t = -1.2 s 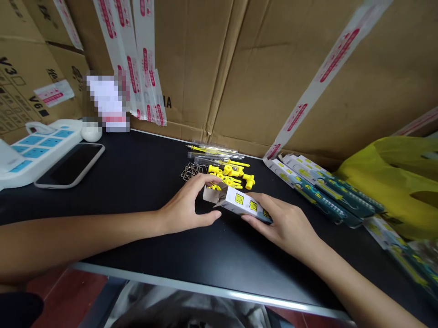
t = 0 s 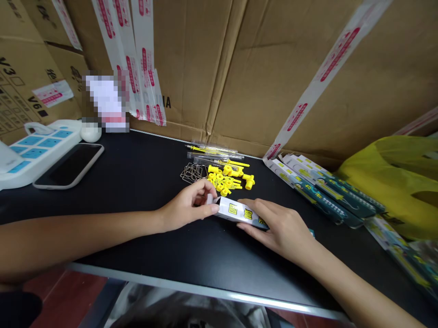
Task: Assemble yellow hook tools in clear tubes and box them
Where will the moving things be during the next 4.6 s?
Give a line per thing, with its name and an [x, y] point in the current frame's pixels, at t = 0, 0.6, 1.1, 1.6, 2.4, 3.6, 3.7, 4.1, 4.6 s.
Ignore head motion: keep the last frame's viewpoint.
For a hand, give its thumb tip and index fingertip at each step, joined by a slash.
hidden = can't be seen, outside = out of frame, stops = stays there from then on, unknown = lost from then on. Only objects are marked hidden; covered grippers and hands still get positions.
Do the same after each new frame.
white and teal product box: [248, 215] [245, 216] [245, 220] [244, 223] [257, 226] [246, 137] [237, 135] [220, 139] [221, 145]
bunch of clear tubes: [216, 154] [216, 154] [216, 154] [216, 154] [216, 154] [225, 156] [224, 156] [222, 157] [221, 161]
left hand: [219, 207]/[213, 199] [219, 202]/[207, 207] [221, 211]/[204, 211] [222, 227]/[205, 220] [218, 224]/[218, 208] [226, 149]/[216, 142] [226, 152]/[216, 145] [222, 157]/[219, 151] [221, 151]/[219, 146]
right hand: [241, 224]/[240, 205] [240, 224]/[241, 205] [239, 225]/[239, 208] [239, 227]/[236, 209] [291, 233]/[283, 212] [265, 153]/[273, 146] [256, 149]/[263, 142] [240, 146]/[246, 140] [242, 147]/[245, 146]

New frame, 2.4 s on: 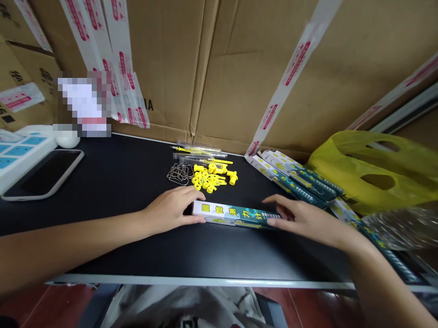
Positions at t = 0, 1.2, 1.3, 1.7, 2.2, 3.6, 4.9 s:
white and teal product box: [237, 216] [227, 137] [218, 136] [204, 140] [205, 145] [201, 146] [201, 146]
bunch of clear tubes: [200, 154] [210, 155] [208, 155] [207, 157] [206, 160] [201, 160] [201, 160]
left hand: [205, 220]/[204, 204] [210, 149]/[200, 143] [210, 151]/[201, 145] [206, 157]/[204, 151] [205, 151]/[203, 147] [186, 179]/[186, 178] [199, 206]/[212, 199]
right hand: [268, 220]/[262, 203] [245, 151]/[251, 144] [237, 147]/[242, 141] [223, 146]/[228, 140] [224, 146]/[228, 145] [239, 169]/[235, 169] [231, 193]/[230, 192]

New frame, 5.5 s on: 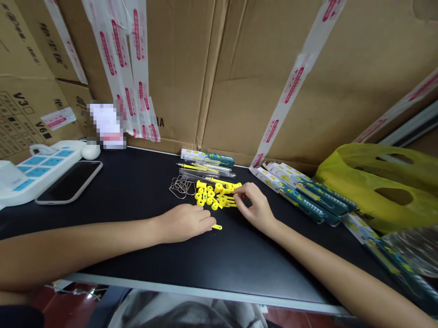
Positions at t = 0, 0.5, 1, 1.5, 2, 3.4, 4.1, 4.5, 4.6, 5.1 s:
yellow plastic rod with eyelet: [216, 227] [213, 228] [216, 227] [214, 222] [214, 219] [210, 219] [213, 218] [214, 219] [214, 218] [211, 209]
left hand: [212, 226]/[209, 224] [207, 228]/[202, 225] [209, 226]/[207, 222] [208, 222]/[204, 221] [208, 220]/[203, 218] [209, 230]/[213, 215] [201, 220]/[211, 219] [210, 221]/[211, 218] [210, 221]/[211, 218] [206, 213]/[210, 209]
right hand: [236, 196]/[234, 196] [217, 214]/[212, 206] [203, 209]/[204, 202] [221, 227]/[218, 224] [222, 227]/[219, 216] [218, 223]/[218, 224] [221, 222]/[223, 228] [220, 223]/[220, 226] [220, 222]/[220, 227] [234, 202]/[232, 203]

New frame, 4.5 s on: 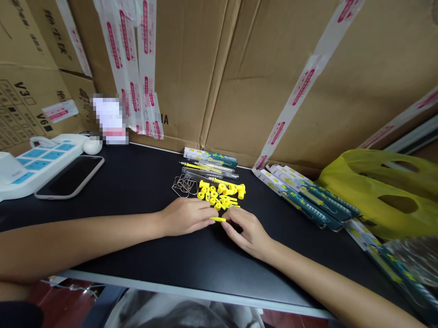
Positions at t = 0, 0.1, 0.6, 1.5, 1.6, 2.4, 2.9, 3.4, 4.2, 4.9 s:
yellow plastic rod with eyelet: [218, 220] [218, 219] [215, 210] [217, 224] [219, 226] [218, 224] [217, 224] [217, 223] [217, 213] [220, 225]
metal wire hook: hidden hidden hidden hidden hidden [181, 178] [182, 180] [184, 172] [202, 194] [224, 221]
left hand: [214, 222]/[215, 218] [213, 222]/[215, 218] [210, 214]/[213, 210] [213, 226]/[217, 222] [213, 226]/[217, 223] [213, 225]/[217, 221] [213, 225]/[217, 221] [213, 224]/[217, 220] [213, 218]/[214, 215] [212, 226]/[210, 225]
right hand: [224, 224]/[223, 228] [224, 224]/[224, 228] [239, 204]/[236, 204] [201, 191]/[200, 190] [192, 184]/[191, 184] [184, 178]/[181, 179] [185, 177]/[183, 177] [188, 173]/[188, 171] [222, 219]/[231, 221] [220, 227]/[225, 225]

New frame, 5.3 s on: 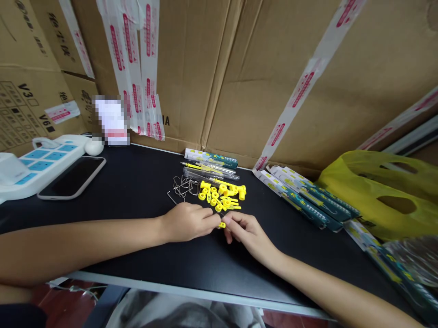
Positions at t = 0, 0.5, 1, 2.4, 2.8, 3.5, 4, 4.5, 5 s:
yellow plastic rod with eyelet: [222, 225] [223, 232] [222, 232] [218, 220] [214, 216] [213, 221] [215, 218] [215, 222] [214, 224]
metal wire hook: [225, 221] [225, 219] [226, 217] hidden [219, 221] [217, 222] [216, 224] [218, 226] [217, 229]
left hand: [215, 224]/[211, 223] [216, 226]/[215, 223] [219, 233]/[212, 227] [213, 222]/[208, 224] [213, 219]/[210, 223] [214, 223]/[205, 230] [217, 220]/[212, 228] [215, 226]/[208, 228] [215, 228]/[206, 231]
right hand: [222, 218]/[226, 236] [219, 224]/[220, 224] [221, 221]/[226, 224] [222, 226]/[226, 230] [222, 225]/[227, 233] [217, 227]/[222, 233] [222, 219]/[229, 226] [223, 219]/[230, 227] [221, 223]/[226, 232]

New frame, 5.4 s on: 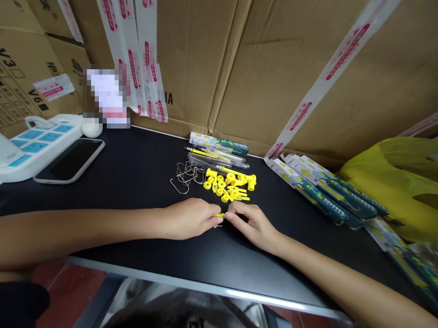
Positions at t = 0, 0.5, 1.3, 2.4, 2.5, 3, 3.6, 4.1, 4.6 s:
yellow plastic rod with eyelet: [219, 216] [217, 213] [218, 211] [222, 207] [221, 208] [223, 210] [226, 214] [221, 211] [225, 203]
metal wire hook: [222, 221] [221, 218] [222, 215] [228, 211] [227, 212] [228, 212] [229, 208] [228, 215] [234, 204]
left hand: [221, 219]/[212, 226] [220, 218]/[210, 225] [224, 213]/[211, 222] [228, 211]/[219, 217] [227, 211]/[218, 217] [227, 215]/[218, 220] [231, 217]/[216, 225] [227, 213]/[221, 216] [229, 207]/[220, 214]
right hand: [226, 214]/[234, 226] [223, 209]/[232, 221] [224, 207]/[234, 218] [232, 205]/[239, 210] [231, 208]/[238, 212] [231, 207]/[238, 218] [234, 200]/[242, 211] [230, 208]/[238, 217] [251, 188]/[244, 203]

